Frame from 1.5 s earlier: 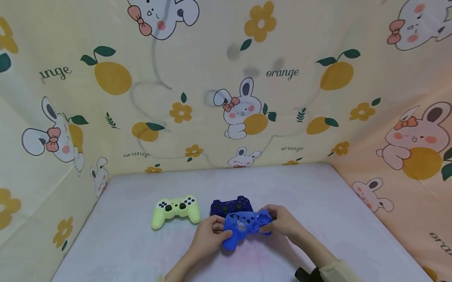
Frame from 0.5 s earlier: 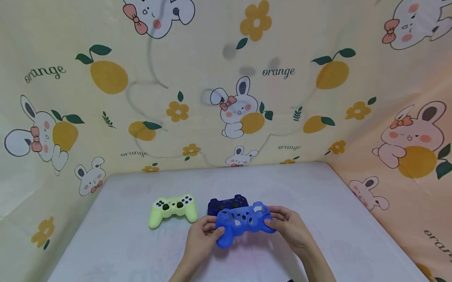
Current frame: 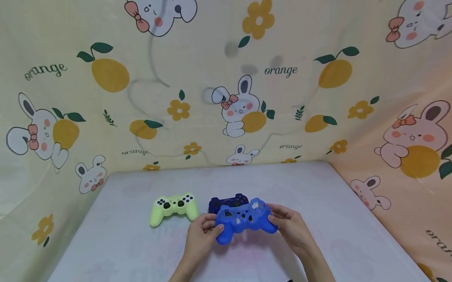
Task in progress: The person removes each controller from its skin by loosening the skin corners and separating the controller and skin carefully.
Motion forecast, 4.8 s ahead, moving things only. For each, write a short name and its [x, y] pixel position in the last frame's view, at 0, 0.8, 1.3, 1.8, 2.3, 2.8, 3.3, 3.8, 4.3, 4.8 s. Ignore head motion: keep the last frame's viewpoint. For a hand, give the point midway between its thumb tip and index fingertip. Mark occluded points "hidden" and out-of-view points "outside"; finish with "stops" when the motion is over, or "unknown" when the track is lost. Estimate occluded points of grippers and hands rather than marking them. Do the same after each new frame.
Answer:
blue silicone controller skin: [246, 218] [254, 222] [265, 216] [272, 212] [278, 209] [278, 206] [281, 207] [283, 207] stops
left hand: [225, 221] [235, 221] [245, 217] [253, 209] [261, 208] [264, 205] [267, 206] [270, 209] [273, 210] [269, 209]
right hand: [271, 211] [278, 215] [284, 207] [292, 204] [300, 202] [299, 201] [301, 202] [304, 202] [306, 204] [308, 197]

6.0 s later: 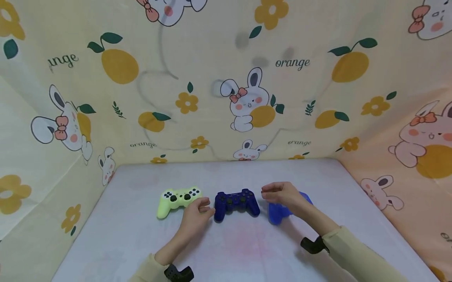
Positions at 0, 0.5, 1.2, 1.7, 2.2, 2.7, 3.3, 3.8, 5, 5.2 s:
left hand: [216, 205] [219, 205] [223, 203] [226, 206] [226, 205] [226, 206] [225, 208] [199, 209] [161, 199] [162, 199]
right hand: [266, 193] [261, 195] [256, 198] [259, 204] [259, 203] [260, 203] [261, 204] [235, 208] [203, 191] [202, 194]

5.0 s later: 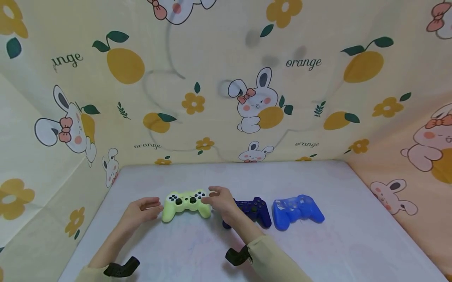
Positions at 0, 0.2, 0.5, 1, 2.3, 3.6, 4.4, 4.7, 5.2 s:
white controller in green skin: [186, 202] [186, 202] [186, 202] [186, 202] [186, 202] [194, 211] [236, 227] [248, 234] [252, 240]
left hand: [166, 202] [167, 202] [170, 202] [172, 203] [171, 203] [176, 213] [216, 228] [229, 234] [233, 239]
right hand: [210, 194] [208, 197] [209, 200] [209, 201] [208, 202] [219, 208] [258, 224] [270, 230] [274, 233]

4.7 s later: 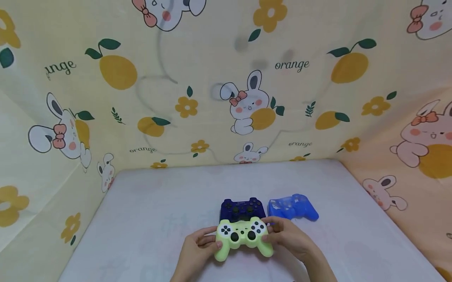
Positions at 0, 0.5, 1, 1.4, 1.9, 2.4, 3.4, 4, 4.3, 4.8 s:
white controller in green skin: [243, 233] [247, 239] [247, 239] [247, 237] [248, 237] [249, 237] [249, 241] stops
left hand: [224, 235] [229, 239] [230, 233] [230, 231] [230, 231] [232, 231] [243, 227] [244, 229] [245, 230] [247, 234]

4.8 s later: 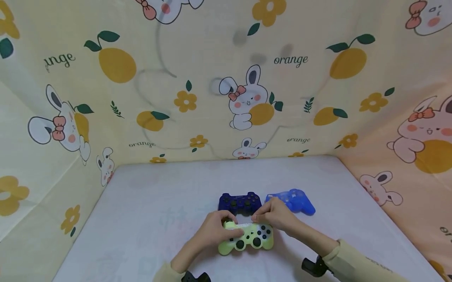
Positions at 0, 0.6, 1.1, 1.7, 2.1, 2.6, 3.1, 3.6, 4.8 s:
right hand: [257, 218] [262, 215] [267, 215] [270, 216] [274, 217] [276, 219] [274, 220] [272, 220] [265, 220]

